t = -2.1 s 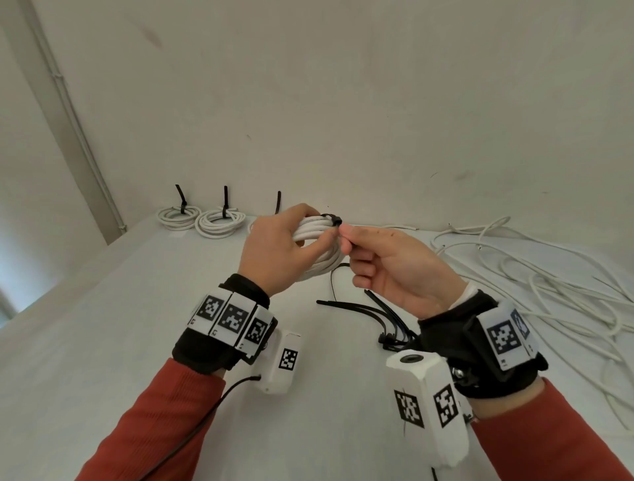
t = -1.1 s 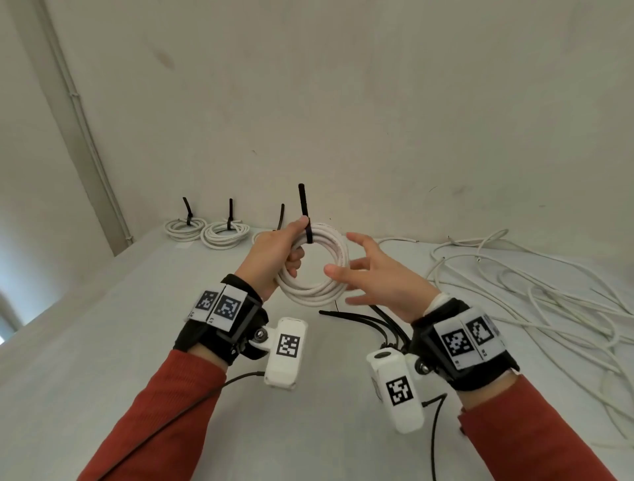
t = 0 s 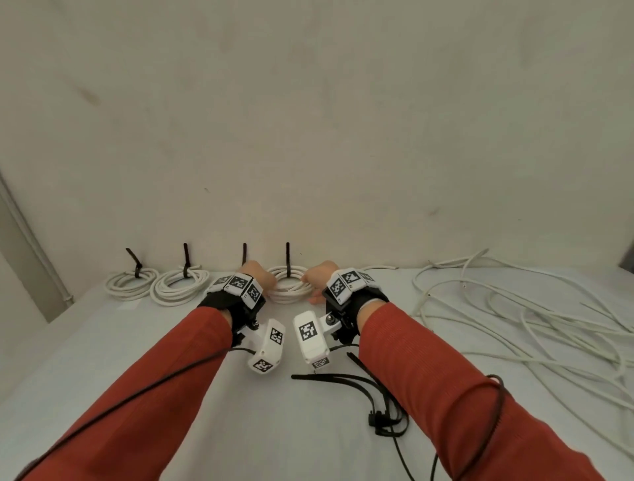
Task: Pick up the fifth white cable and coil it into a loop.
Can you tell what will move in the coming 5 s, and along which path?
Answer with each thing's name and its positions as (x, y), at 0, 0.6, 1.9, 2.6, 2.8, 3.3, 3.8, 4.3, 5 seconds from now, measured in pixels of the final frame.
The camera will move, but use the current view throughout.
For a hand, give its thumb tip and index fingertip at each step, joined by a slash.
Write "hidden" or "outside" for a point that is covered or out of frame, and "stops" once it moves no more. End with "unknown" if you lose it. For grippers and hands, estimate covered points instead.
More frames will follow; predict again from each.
white cable: (288, 285) (288, 304) stops
white cable: hidden (490, 360) (624, 3) (467, 54) (491, 53) (491, 214) (508, 297) (425, 268) (616, 1)
left hand: (274, 279)/(260, 281) (460, 360)/(463, 359) outside (140, 140)/(170, 142) (185, 191)/(192, 184) (229, 283)/(245, 282) (231, 304)/(242, 308) (158, 179)/(163, 191) (266, 256)/(269, 264)
right hand: (306, 291)/(308, 287) (507, 349)/(506, 349) outside outside outside outside (585, 126)/(565, 122) (495, 294)/(510, 319) unknown

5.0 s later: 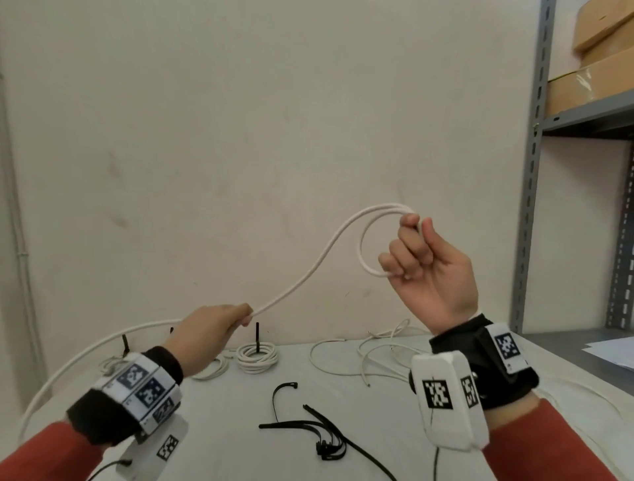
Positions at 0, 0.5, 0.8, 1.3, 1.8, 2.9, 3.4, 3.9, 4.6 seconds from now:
white cable: (362, 223) (347, 269) (329, 283) (301, 314) (374, 252) (299, 338) (299, 314) (289, 310) (288, 334)
left hand: (247, 318)/(247, 326) (297, 377)/(284, 380) (278, 351)/(271, 355) (269, 290)/(285, 297) (238, 328)/(259, 306) (235, 298)/(246, 313) (268, 312)/(298, 317) (261, 299)/(279, 299) (273, 307)/(287, 310)
right hand: (414, 218)/(406, 222) (366, 221)/(363, 225) (303, 293)/(308, 302) (305, 281)/(332, 324) (404, 233)/(403, 253) (315, 290)/(325, 357) (326, 276)/(334, 322) (323, 286)/(300, 308) (292, 283)/(299, 306)

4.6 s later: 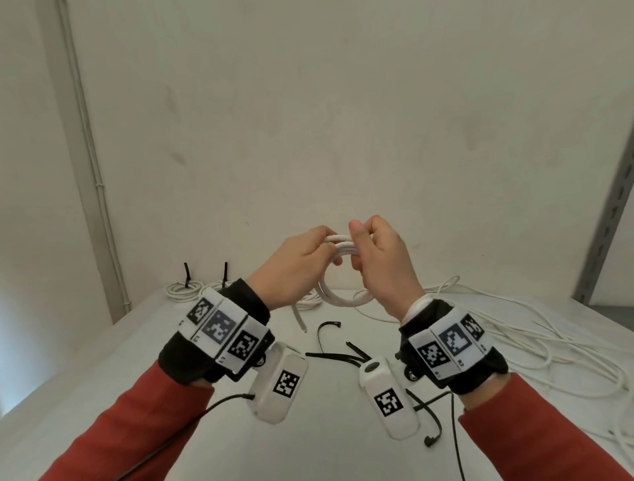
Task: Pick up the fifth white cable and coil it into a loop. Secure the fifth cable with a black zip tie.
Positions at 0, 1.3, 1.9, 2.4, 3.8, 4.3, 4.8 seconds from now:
white cable: (345, 270) (333, 237) (340, 247) (335, 275) (312, 303) (296, 314) (279, 310)
left hand: (332, 241)/(344, 247) (287, 219)/(312, 237) (303, 240)/(309, 214) (332, 249)/(337, 251) (307, 276)/(314, 272) (289, 291)/(297, 285) (272, 289)/(282, 284)
right hand: (352, 219)/(358, 242) (345, 258)/(339, 242) (356, 249)/(363, 234) (352, 259)/(356, 246) (335, 277)/(324, 282) (338, 319)/(345, 324) (322, 321)/(328, 324)

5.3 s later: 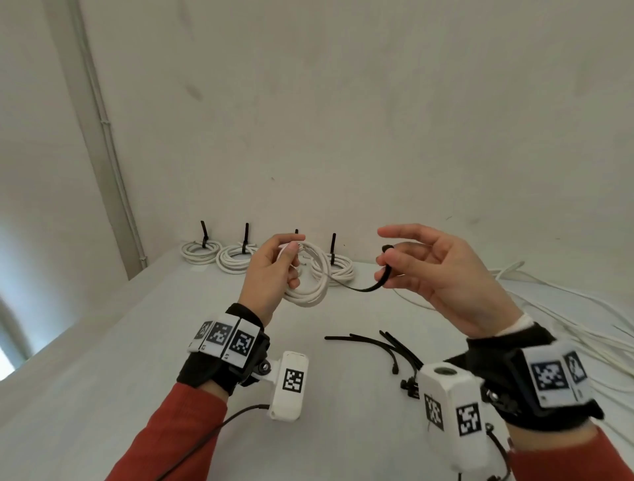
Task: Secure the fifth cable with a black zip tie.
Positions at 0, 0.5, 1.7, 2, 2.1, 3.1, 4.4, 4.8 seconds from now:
white cable: (305, 274) (317, 256) (377, 307) (374, 306) (374, 306) (373, 304) (372, 300) (343, 262)
black zip tie: (369, 289) (354, 294) (407, 236) (411, 242) (407, 243) (400, 242) (401, 241) (390, 229)
left hand: (295, 244)/(307, 239) (304, 223)/(318, 219) (381, 269)/(383, 268) (376, 266)/(384, 262) (374, 266)/(383, 262) (370, 242)/(384, 257) (377, 243)/(377, 260) (368, 247)/(361, 238)
right hand: (390, 258)/(377, 238) (365, 277)/(359, 262) (402, 235)/(390, 240) (398, 244)/(405, 235) (394, 246)/(400, 240) (395, 247)/(395, 238) (396, 245)/(436, 242) (383, 242)/(380, 282)

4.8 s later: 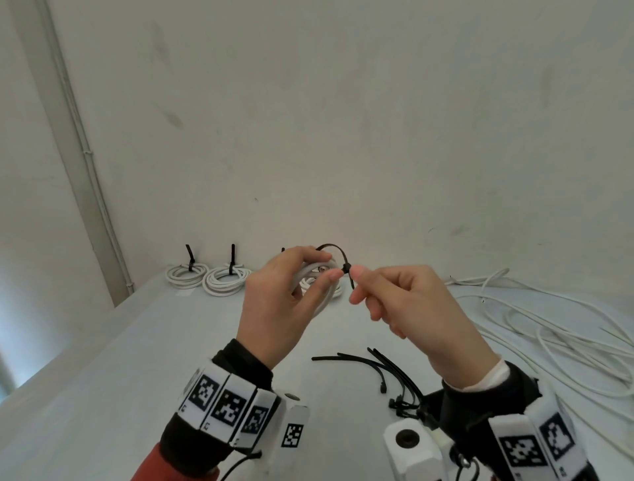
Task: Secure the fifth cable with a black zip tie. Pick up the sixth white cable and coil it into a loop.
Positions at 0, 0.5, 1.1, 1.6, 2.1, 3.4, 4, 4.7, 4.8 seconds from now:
white cable: (315, 286) (312, 284) (293, 288) (286, 299) (221, 309) (163, 303) hidden hidden hidden
black zip tie: (342, 258) (336, 257) (316, 270) (311, 269) (256, 240) (175, 269) hidden hidden hidden
white cable: hidden hidden hidden hidden hidden hidden (511, 346) (575, 319) (579, 282)
left hand: (339, 269)/(333, 260) (336, 270)/(323, 269) (310, 257)/(280, 249) (300, 254)/(270, 250) (243, 259)/(237, 260) (188, 289)/(181, 280) (426, 323)/(428, 325) (565, 313)/(555, 319) (554, 273)/(546, 284)
right hand: (353, 263)/(354, 304) (341, 273)/(337, 298) (319, 291)/(318, 317) (307, 291)/(300, 299) (273, 294)/(278, 289) (218, 295)/(227, 280) (532, 372)/(544, 352) (586, 313)/(577, 319) (599, 288)/(602, 306)

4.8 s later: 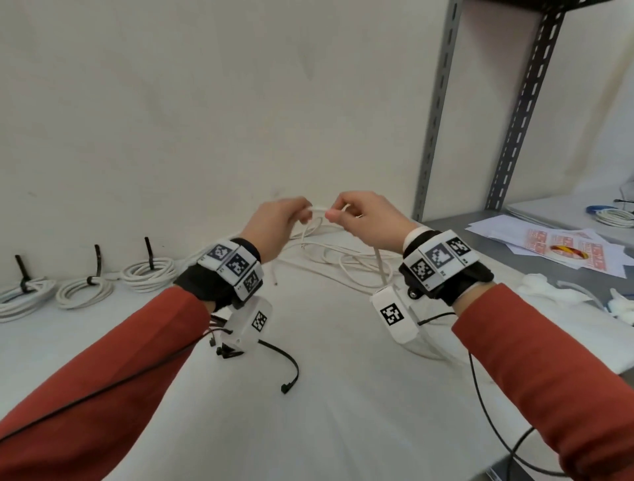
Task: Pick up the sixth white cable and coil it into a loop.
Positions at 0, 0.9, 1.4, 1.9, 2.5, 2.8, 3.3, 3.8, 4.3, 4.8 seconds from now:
white cable: (319, 209) (229, 90) (193, 130) (195, 190) (124, 188) (182, 123) (207, 148) (146, 215) (93, 214) (67, 229)
left hand: (305, 207)/(306, 217) outside/(47, 20) (68, 183)/(83, 177) (68, 246)/(101, 241) (21, 180)/(69, 174) outside/(46, 144) (113, 268)/(153, 249) (45, 231)/(92, 210) (16, 161)/(78, 215) (48, 144)/(31, 215)
right hand: (326, 210)/(332, 223) (351, 185)/(352, 204) (303, 61)/(292, 35) (188, 176)/(185, 182) (156, 186)/(179, 227) (237, 115)/(212, 134) (247, 83)/(234, 79) (153, 226)/(170, 243) (135, 142)/(136, 199) (90, 161)/(76, 244)

